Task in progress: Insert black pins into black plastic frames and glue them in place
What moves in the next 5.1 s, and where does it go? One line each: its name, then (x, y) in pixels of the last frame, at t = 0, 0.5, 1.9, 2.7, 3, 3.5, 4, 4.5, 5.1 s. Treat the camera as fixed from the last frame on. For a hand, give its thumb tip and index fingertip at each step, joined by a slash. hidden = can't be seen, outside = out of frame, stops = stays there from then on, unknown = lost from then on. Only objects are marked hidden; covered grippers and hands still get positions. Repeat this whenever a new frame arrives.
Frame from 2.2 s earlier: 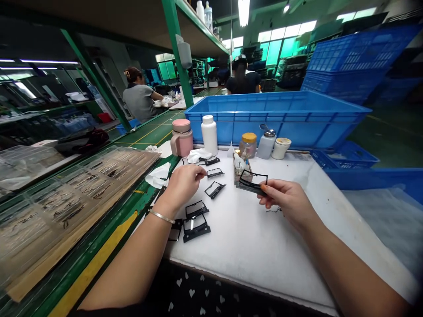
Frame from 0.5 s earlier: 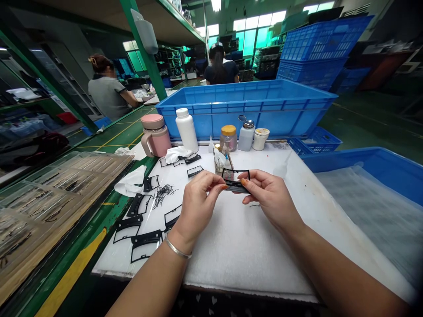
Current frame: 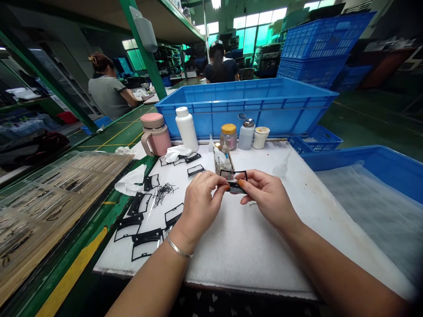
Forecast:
right hand: (237, 180)/(235, 180) (236, 184)/(234, 181) stops

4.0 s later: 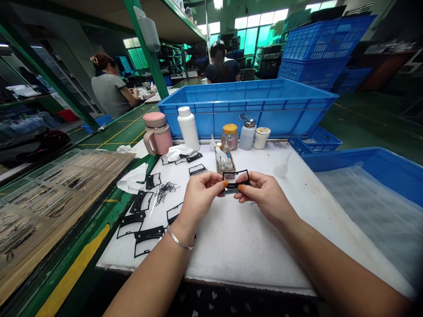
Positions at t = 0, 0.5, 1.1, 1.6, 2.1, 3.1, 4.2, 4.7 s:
left hand: (232, 181)/(226, 183) (231, 181)/(226, 183) (228, 178)/(227, 180) (229, 181)/(227, 180) (229, 181)/(228, 181) (230, 183)/(228, 182) (234, 187)/(243, 181) (229, 183)/(233, 182)
right hand: (236, 186)/(237, 183) (235, 186)/(237, 184) (235, 184)/(238, 182) (235, 186)/(237, 183) (234, 186)/(237, 185) (243, 175)/(241, 192) (248, 173)/(245, 189) (252, 170)/(246, 187)

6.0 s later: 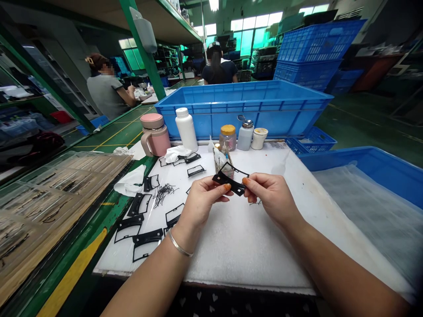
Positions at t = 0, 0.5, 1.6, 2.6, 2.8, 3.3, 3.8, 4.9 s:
translucent glue squeeze bottle: (279, 168) (279, 168) (273, 188) (262, 189) stops
right hand: (241, 178)/(245, 194) (279, 162)/(289, 147) (254, 190)/(265, 176) (248, 192)/(255, 181) stops

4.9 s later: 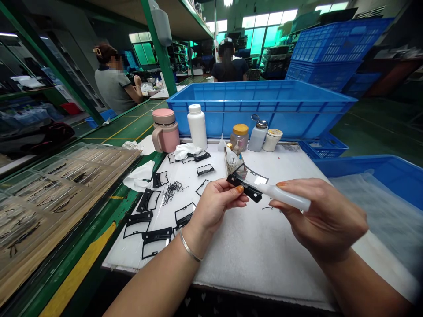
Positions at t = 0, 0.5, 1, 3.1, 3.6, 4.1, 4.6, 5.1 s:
black plastic frame with clear window: (248, 183) (239, 177) (240, 176) (225, 166) (212, 159) (217, 160) (228, 164) (229, 166)
translucent glue squeeze bottle: (286, 196) (292, 199) (290, 198) hidden (296, 171) hidden hidden hidden
left hand: (247, 188)/(246, 190) (240, 183)/(238, 184) (240, 183)/(238, 184) (226, 173)/(225, 172) (214, 168)/(213, 167) (217, 169)/(218, 168) (227, 172)/(228, 171) (229, 174)/(230, 173)

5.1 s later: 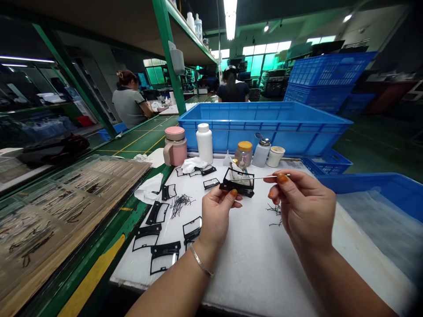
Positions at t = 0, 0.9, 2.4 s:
black plastic frame with clear window: (238, 182) (236, 181) (263, 202)
left hand: (238, 190)/(238, 189) (236, 189)/(236, 188) (243, 205)/(258, 201)
right hand: (277, 175)/(274, 172) (284, 175)/(282, 173) (278, 183)/(283, 195)

